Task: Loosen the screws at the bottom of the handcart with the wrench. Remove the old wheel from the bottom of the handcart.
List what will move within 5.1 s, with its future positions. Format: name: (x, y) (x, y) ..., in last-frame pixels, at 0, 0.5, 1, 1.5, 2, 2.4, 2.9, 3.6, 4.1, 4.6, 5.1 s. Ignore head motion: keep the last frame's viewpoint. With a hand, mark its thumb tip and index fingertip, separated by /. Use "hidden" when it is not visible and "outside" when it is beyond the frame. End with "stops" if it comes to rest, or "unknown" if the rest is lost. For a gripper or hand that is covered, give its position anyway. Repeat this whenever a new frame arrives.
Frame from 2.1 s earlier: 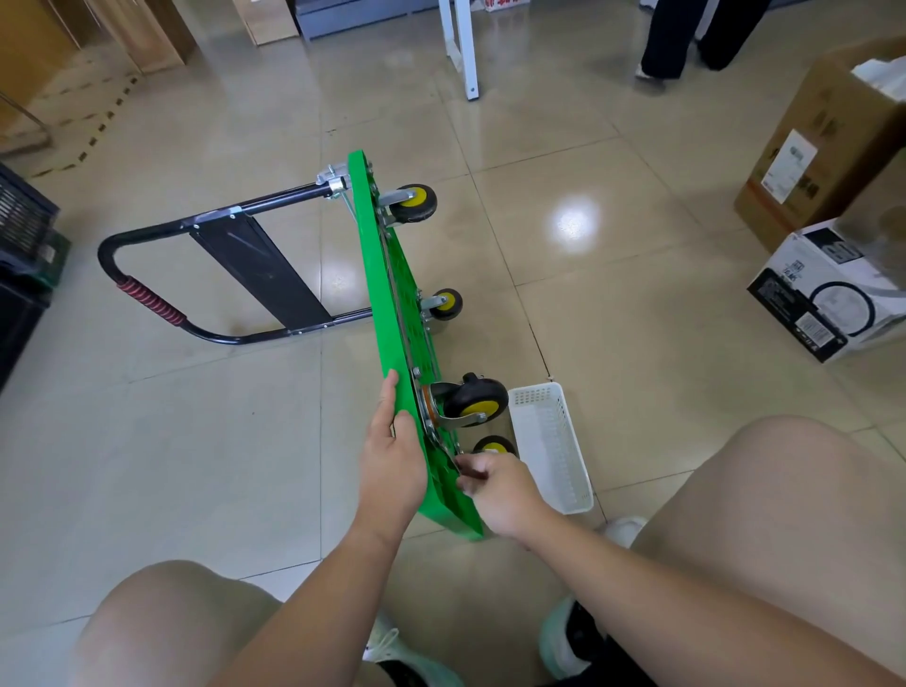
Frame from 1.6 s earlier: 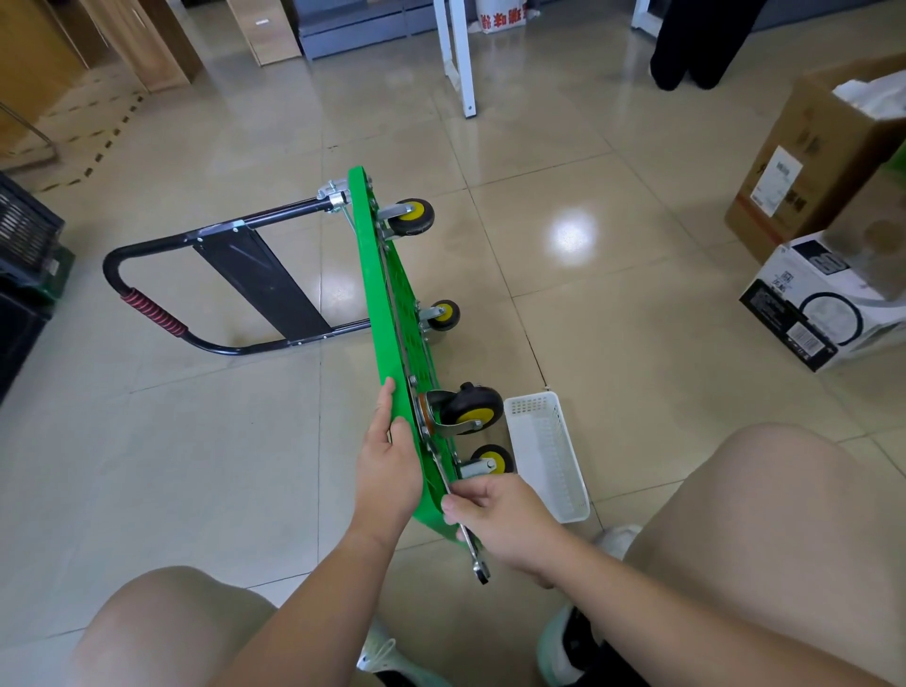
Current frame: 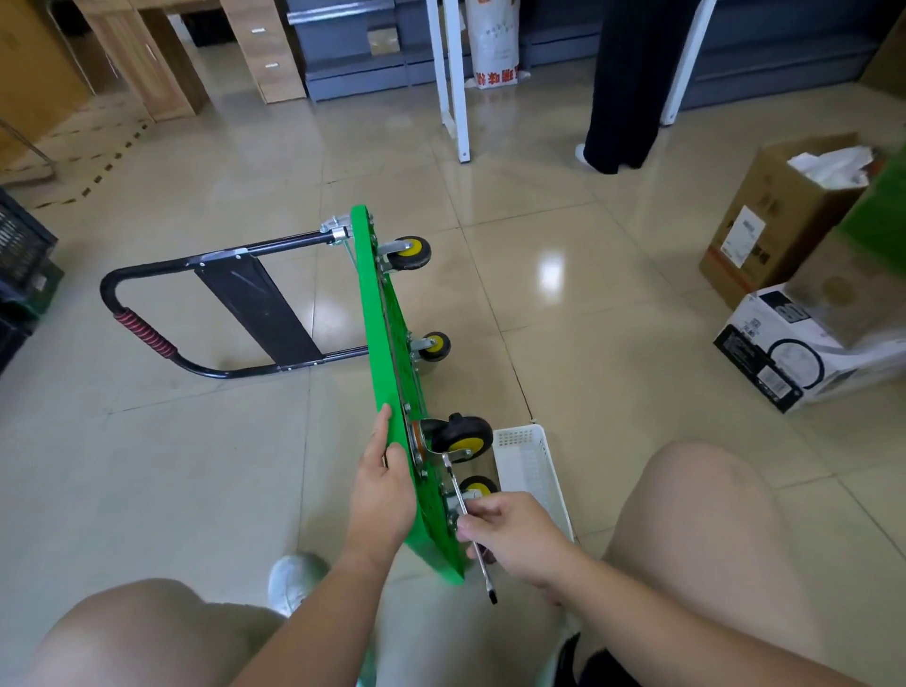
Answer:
silver wrench: (469, 527) (463, 499) (438, 488) (444, 454) (428, 409) (425, 402) (429, 447) (430, 442) (503, 430) (529, 454) (533, 450)
left hand: (390, 448)/(389, 403) (392, 446)/(384, 404) (395, 446)/(388, 402) (395, 445)/(387, 401) (394, 446)/(387, 400) (390, 446)/(382, 399) (389, 445)/(381, 400) (391, 443)/(385, 398) (393, 434)/(390, 396) (390, 385)/(383, 347) (388, 386)/(382, 348)
right hand: (461, 521)/(452, 522) (451, 484)/(444, 497) (421, 471)/(417, 488) (419, 424)/(415, 442) (402, 396)/(403, 407) (406, 396)/(408, 410) (399, 426)/(403, 440) (414, 429)/(416, 449) (494, 431)/(492, 432) (523, 460)/(521, 460) (520, 457)/(523, 456)

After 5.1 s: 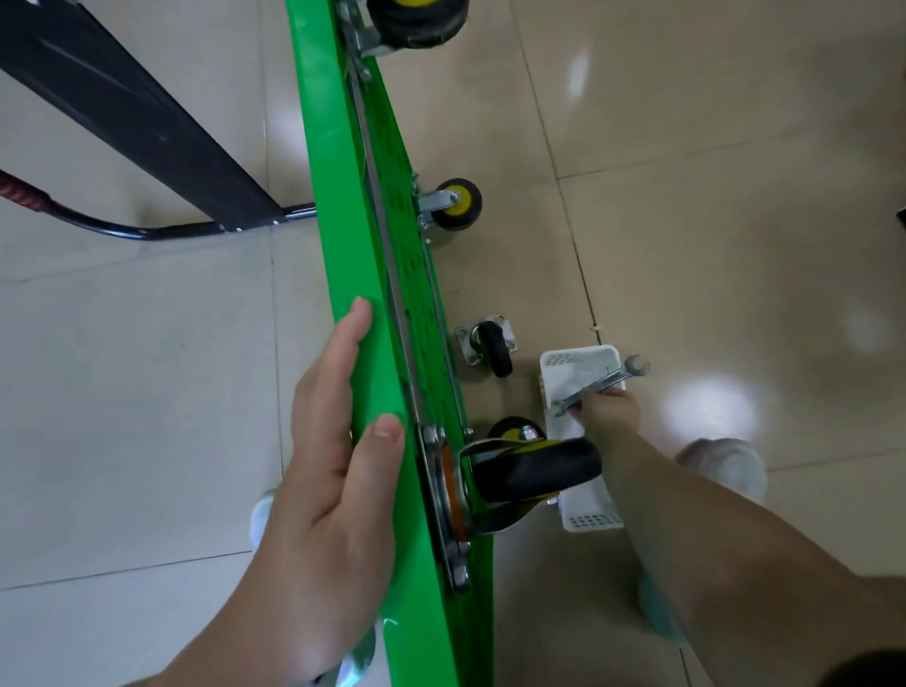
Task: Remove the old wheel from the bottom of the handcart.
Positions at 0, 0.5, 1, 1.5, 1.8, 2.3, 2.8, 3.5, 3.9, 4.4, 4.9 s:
silver wrench: (600, 385) (569, 422) stops
small metal nut: (459, 574) (459, 574) (460, 557) (456, 546) (459, 550) (461, 544) (457, 557) (469, 549) (621, 546) (594, 498) hidden
left hand: (382, 426)/(363, 302) (383, 405)/(361, 311) (390, 435)/(345, 330) (389, 448)/(344, 343) (394, 456)/(346, 341) (394, 456)/(343, 344) (399, 453)/(349, 341) (404, 451)/(355, 340) (390, 453)/(340, 342) (391, 446)/(344, 352) unknown
right hand: (582, 397)/(586, 396) (598, 404)/(593, 415) (461, 557)/(492, 584) (452, 574)/(447, 570) (453, 557)/(462, 587) (452, 552)/(456, 580) (450, 563)/(441, 590) (455, 584)/(465, 551) (609, 570)/(620, 550) (598, 509)/(596, 499) (551, 638)/(556, 647)

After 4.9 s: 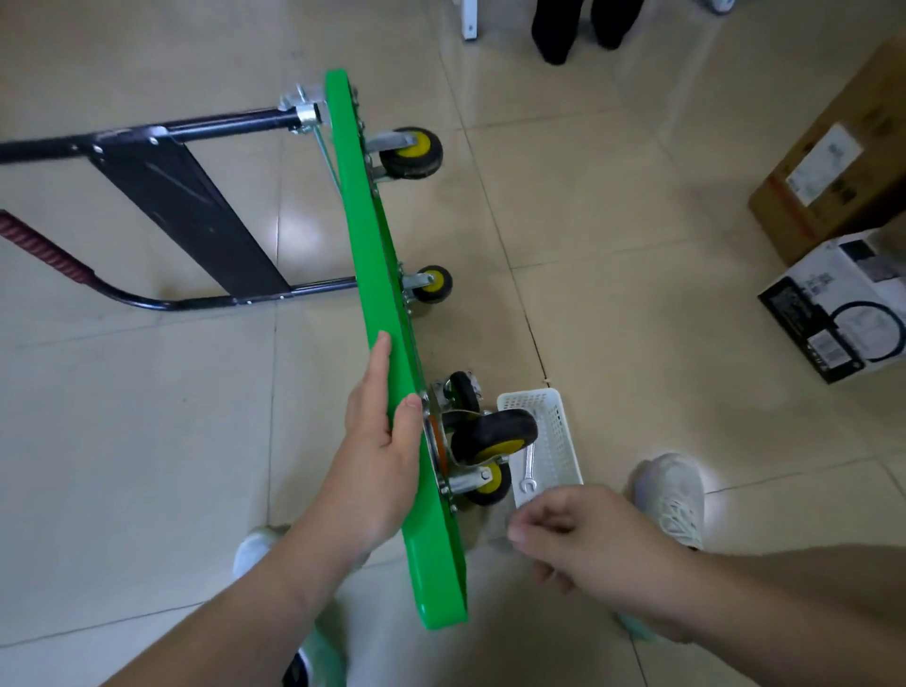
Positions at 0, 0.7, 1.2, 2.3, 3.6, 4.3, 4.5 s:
right hand: (506, 534)/(510, 542) (443, 494)/(441, 488) (439, 487)/(439, 487) (436, 483)/(431, 485) (435, 486)/(430, 483) (434, 487)/(434, 487) (439, 496)/(432, 482)

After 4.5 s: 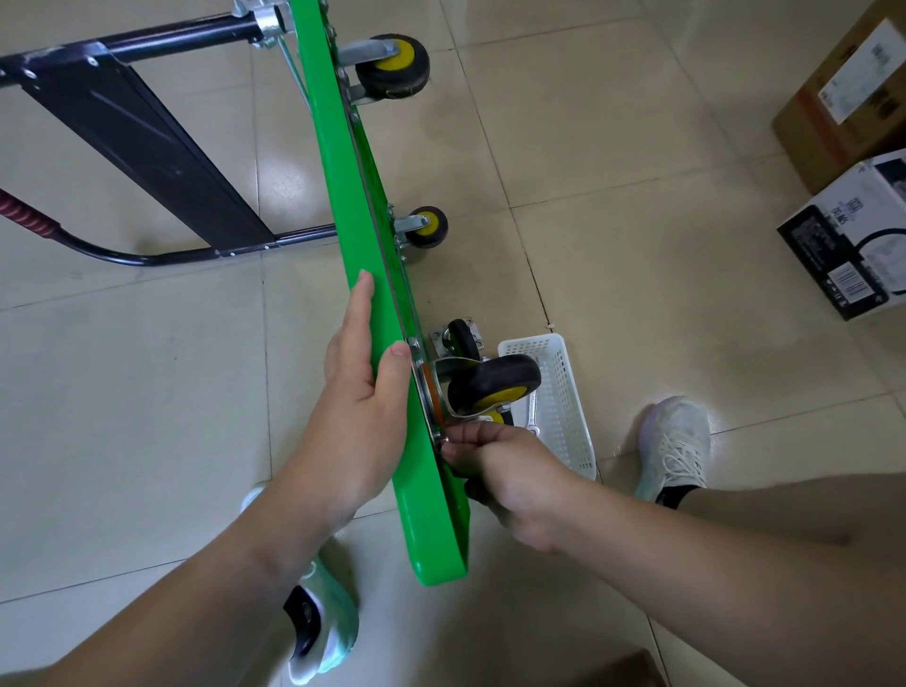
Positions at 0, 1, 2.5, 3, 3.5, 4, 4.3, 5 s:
small metal nut: (444, 442) (541, 453) stops
right hand: (438, 453)/(430, 439) (556, 475)/(552, 467) (411, 335)/(410, 332) (410, 347)/(411, 328) (407, 351)/(408, 337) (413, 364)/(412, 339) (408, 343)/(407, 329) (426, 343)/(423, 328)

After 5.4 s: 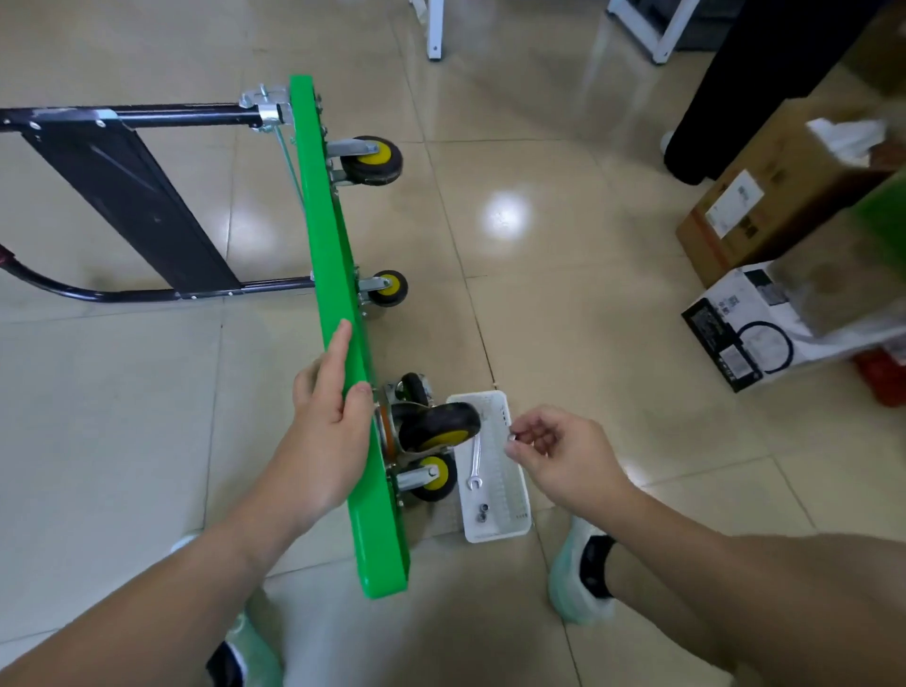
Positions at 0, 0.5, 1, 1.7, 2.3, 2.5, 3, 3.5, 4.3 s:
small metal nut: (512, 436) (500, 530) (475, 505) stops
right hand: (507, 444)/(512, 436) (507, 534)/(505, 524) (442, 349)/(441, 364) (377, 411)/(382, 408) (370, 406)/(385, 416) (368, 402)/(382, 416) (372, 403)/(394, 418) (370, 402)/(392, 423) (373, 407)/(384, 419)

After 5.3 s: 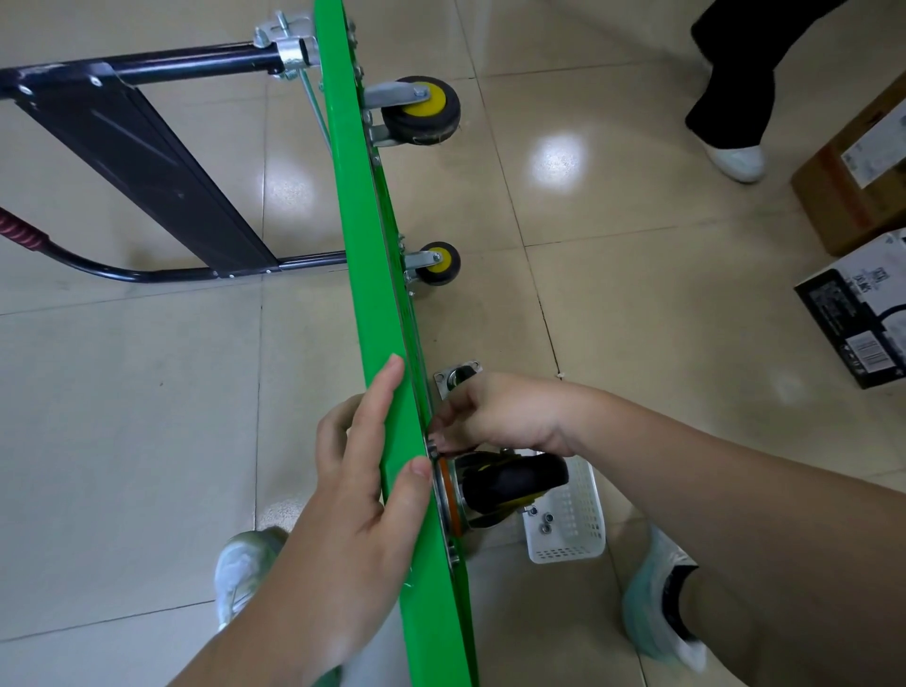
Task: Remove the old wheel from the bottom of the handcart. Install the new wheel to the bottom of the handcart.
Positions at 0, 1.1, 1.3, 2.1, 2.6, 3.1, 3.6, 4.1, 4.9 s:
black and yellow swivel caster with orange ring: (505, 482) (505, 482) (505, 482) (505, 482) (505, 482) (471, 484) (491, 478) (550, 403) hidden
small metal nut: (435, 442) (435, 440) (446, 416) (570, 511) (538, 539) stops
left hand: (425, 468)/(404, 358) (423, 463)/(401, 355) (421, 441)/(401, 349) unknown
right hand: (423, 449)/(428, 443) (431, 456)/(432, 437) (448, 434)/(442, 412) (577, 524)/(577, 521) (584, 503)/(562, 415) (478, 534)/(452, 456) (507, 515)/(486, 458) (540, 434)/(558, 397) unknown

